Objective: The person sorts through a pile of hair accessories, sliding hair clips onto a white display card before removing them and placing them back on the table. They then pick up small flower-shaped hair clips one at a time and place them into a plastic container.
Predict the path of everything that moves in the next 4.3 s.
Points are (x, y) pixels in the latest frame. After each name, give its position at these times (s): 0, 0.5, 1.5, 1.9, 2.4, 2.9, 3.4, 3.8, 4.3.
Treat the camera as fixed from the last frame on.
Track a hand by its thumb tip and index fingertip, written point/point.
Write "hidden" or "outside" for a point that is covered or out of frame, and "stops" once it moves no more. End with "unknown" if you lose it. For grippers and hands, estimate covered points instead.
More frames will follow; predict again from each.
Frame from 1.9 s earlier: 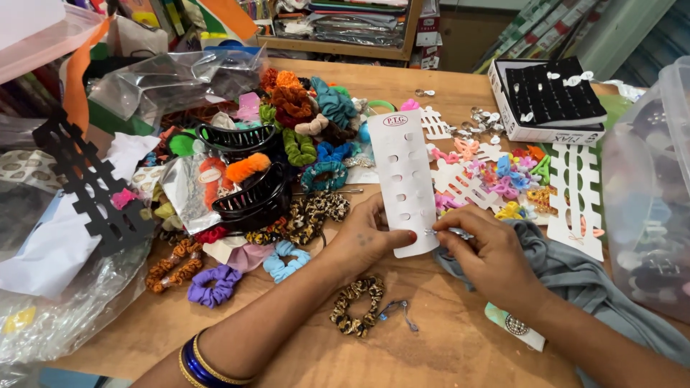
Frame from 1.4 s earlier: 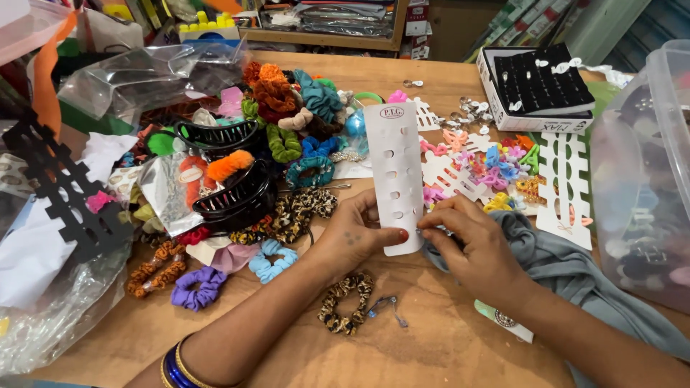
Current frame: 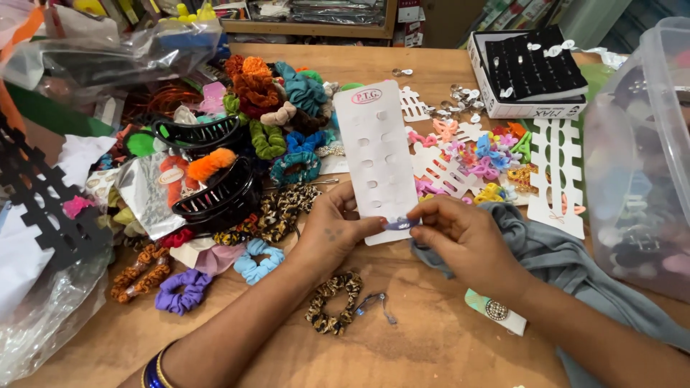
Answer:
white P.T.G. display card: (377, 162) (381, 167) (397, 166) (399, 160) (399, 161) (393, 169) (385, 176) (381, 179) (377, 176)
lavender hair clip: (401, 224) (398, 223) (401, 232) (423, 219) (426, 216) (419, 216) (416, 223) (417, 224) (412, 225)
left hand: (385, 224)/(386, 190) (388, 228)/(390, 194) (390, 234)/(399, 201) (381, 217)/(398, 211) (384, 212)/(392, 213) (388, 215)/(400, 212) (388, 229)/(396, 220) stops
right hand: (417, 233)/(408, 217) (414, 238)/(407, 228) (414, 245)/(408, 235) (427, 228)/(420, 216) (429, 224)/(422, 212) (428, 223)/(419, 210) (425, 230)/(413, 212) stops

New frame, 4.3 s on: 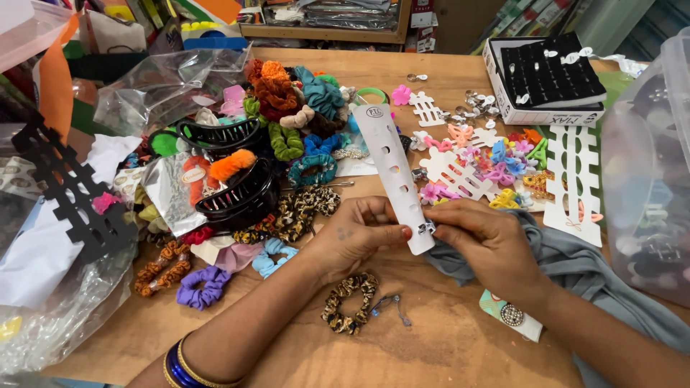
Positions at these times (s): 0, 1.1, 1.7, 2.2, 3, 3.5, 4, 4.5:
white P.T.G. display card: (394, 179) (398, 175) (398, 181) (428, 167) (426, 167) (377, 152) (376, 151) (389, 168)
lavender hair clip: (427, 227) (436, 232) (436, 238) (431, 227) (427, 226) (400, 197) (398, 202) (401, 215)
dark blue striped hair clip: (389, 304) (389, 304) (389, 304) (389, 304) (389, 304) (389, 304) (389, 304) (411, 266)
left hand: (408, 233)/(413, 222) (417, 238)/(418, 235) (421, 244)/(420, 241) (407, 223)/(407, 209) (407, 227)/(411, 204) (385, 202)/(390, 173) (383, 200)/(389, 179) (390, 203)/(399, 187)
right hand: (439, 234)/(428, 215) (431, 241)/(430, 213) (434, 245)/(441, 218) (452, 219)/(451, 201) (450, 226)/(450, 209) (485, 200)/(487, 190) (411, 313)/(398, 288) (428, 274)/(426, 264)

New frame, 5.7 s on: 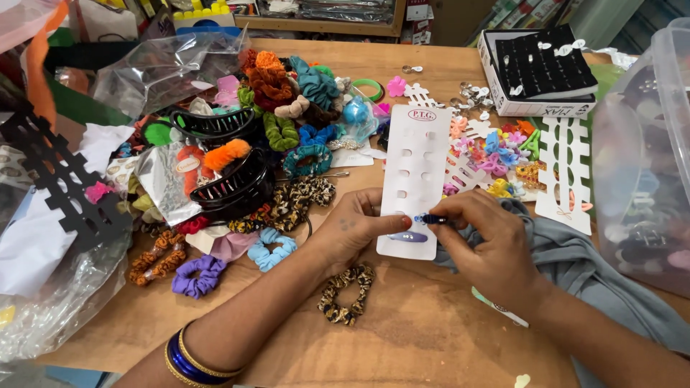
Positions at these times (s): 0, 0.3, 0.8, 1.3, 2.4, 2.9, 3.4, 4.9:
white P.T.G. display card: (414, 181) (413, 178) (416, 178) (416, 179) (400, 197) (397, 194) stops
lavender hair clip: (409, 237) (408, 237) (407, 236) (411, 238) (426, 246) (418, 247) (415, 246) (435, 247)
dark blue striped hair clip: (431, 219) (443, 210) (445, 211) (438, 218) (433, 217) (428, 221) (428, 224) (428, 229)
right hand: (436, 226)/(437, 212) (444, 218)/(448, 202) (445, 219)/(451, 205) (445, 226)/(444, 212) (439, 226)/(433, 208) stops

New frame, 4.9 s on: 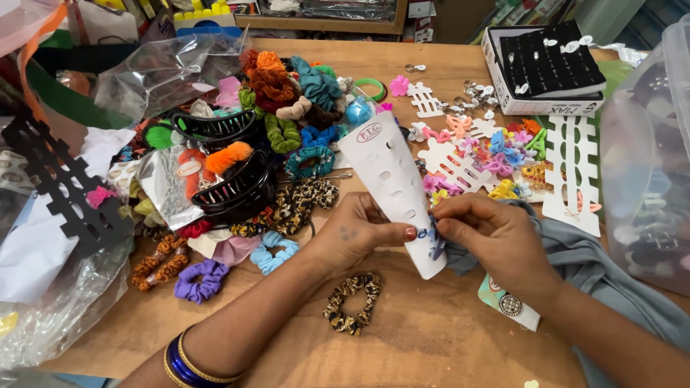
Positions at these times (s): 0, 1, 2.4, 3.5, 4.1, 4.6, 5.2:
white P.T.G. display card: (396, 192) (403, 193) (386, 181) (408, 176) (410, 175) (396, 167) (387, 163)
lavender hair clip: (438, 249) (440, 253) (399, 211) hidden (431, 234) (425, 223) (418, 209)
dark blue striped hair clip: (430, 231) (429, 234) (393, 194) hidden (421, 214) (431, 198) (408, 190)
left hand: (412, 234)/(419, 215) (419, 227)/(426, 215) (370, 183)/(384, 180) (414, 221)/(415, 189) (410, 215)/(411, 180) (400, 209)/(400, 177) (391, 198)/(388, 172)
right hand: (444, 227)/(436, 213) (444, 230)/(447, 219) (434, 268)/(425, 241) (426, 235)/(432, 221) (446, 214)/(456, 205) (433, 236)/(442, 224) (418, 266)/(419, 252)

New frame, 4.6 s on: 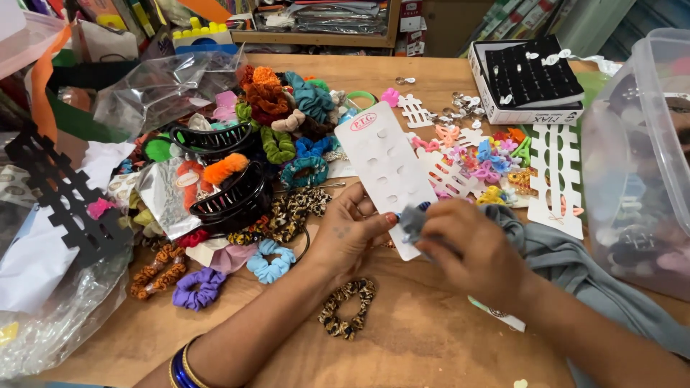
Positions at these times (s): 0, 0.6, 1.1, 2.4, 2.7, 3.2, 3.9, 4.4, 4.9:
white P.T.G. display card: (388, 178) (380, 174) (391, 174) (391, 159) (339, 154) (351, 170) (394, 197) (404, 201) (408, 206)
lavender hair clip: (417, 231) (410, 218) (415, 228) (392, 222) (350, 197) (363, 219) (399, 248) (404, 255) (408, 261)
dark blue striped hair clip: (423, 207) (401, 200) (410, 207) (399, 201) (348, 178) (359, 199) (398, 229) (406, 236) (409, 242)
orange striped hair clip: (381, 241) (381, 241) (381, 241) (381, 241) (381, 241) (446, 214) (429, 222) (439, 218) (434, 212)
left hand: (393, 218)/(392, 187) (384, 207)/(381, 182) (391, 213)/(389, 181) (385, 190)/(391, 173) (336, 165)/(341, 158) (349, 174)/(354, 169) (388, 211)/(397, 194) (396, 219)/(403, 202) (401, 224)/(408, 208)
right hand: (425, 243)/(433, 231) (411, 273)/(412, 259) (435, 219)/(436, 198) (424, 226)/(426, 212) (398, 267)/(386, 247) (442, 220)/(449, 212) (446, 225)/(430, 211) (444, 221)/(436, 215) (434, 218)/(435, 213)

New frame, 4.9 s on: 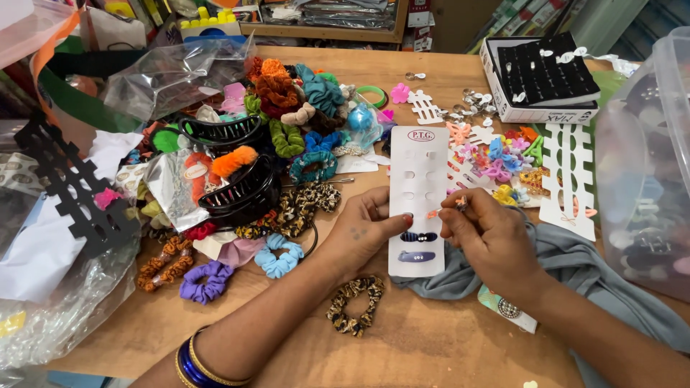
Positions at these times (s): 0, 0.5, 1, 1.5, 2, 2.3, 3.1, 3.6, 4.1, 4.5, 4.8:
white P.T.G. display card: (418, 200) (418, 206) (412, 204) (415, 209) (409, 207) (409, 207) (411, 205) (411, 199) (393, 176) (383, 166) (400, 182)
lavender hair clip: (416, 257) (422, 263) (424, 258) (433, 264) (449, 261) (450, 261) (442, 268) (445, 258) (403, 230) (386, 218) (397, 233)
dark blue striped hair clip: (418, 237) (423, 243) (422, 239) (429, 244) (442, 241) (443, 245) (437, 254) (437, 241) (401, 210) (386, 197) (399, 213)
orange striped hair clip: (447, 208) (446, 220) (446, 216) (447, 216) (441, 222) (436, 226) (427, 237) (427, 224) (398, 189) (385, 178) (402, 193)
grey cloth: (574, 269) (574, 269) (574, 269) (574, 269) (574, 269) (574, 269) (574, 269) (574, 269) (574, 269) (588, 275) (590, 275)
left hand: (411, 219)/(418, 203) (413, 226)/(420, 202) (410, 225)/(416, 198) (420, 230)/(423, 204) (419, 242)/(428, 213) (420, 239)/(425, 219) (422, 240)/(428, 221) (421, 235)/(427, 212) (391, 189)/(397, 180) (370, 177)/(379, 165) (387, 190)/(397, 180)
right hand: (444, 214)/(446, 208) (435, 225)/(438, 216) (438, 220)/(440, 207) (441, 224)/(436, 211) (451, 215)/(433, 206) (445, 221)/(432, 210) (440, 227)/(427, 217) (440, 220)/(436, 209) (442, 220)/(442, 213) (426, 272)/(421, 253) (458, 213)/(470, 204)

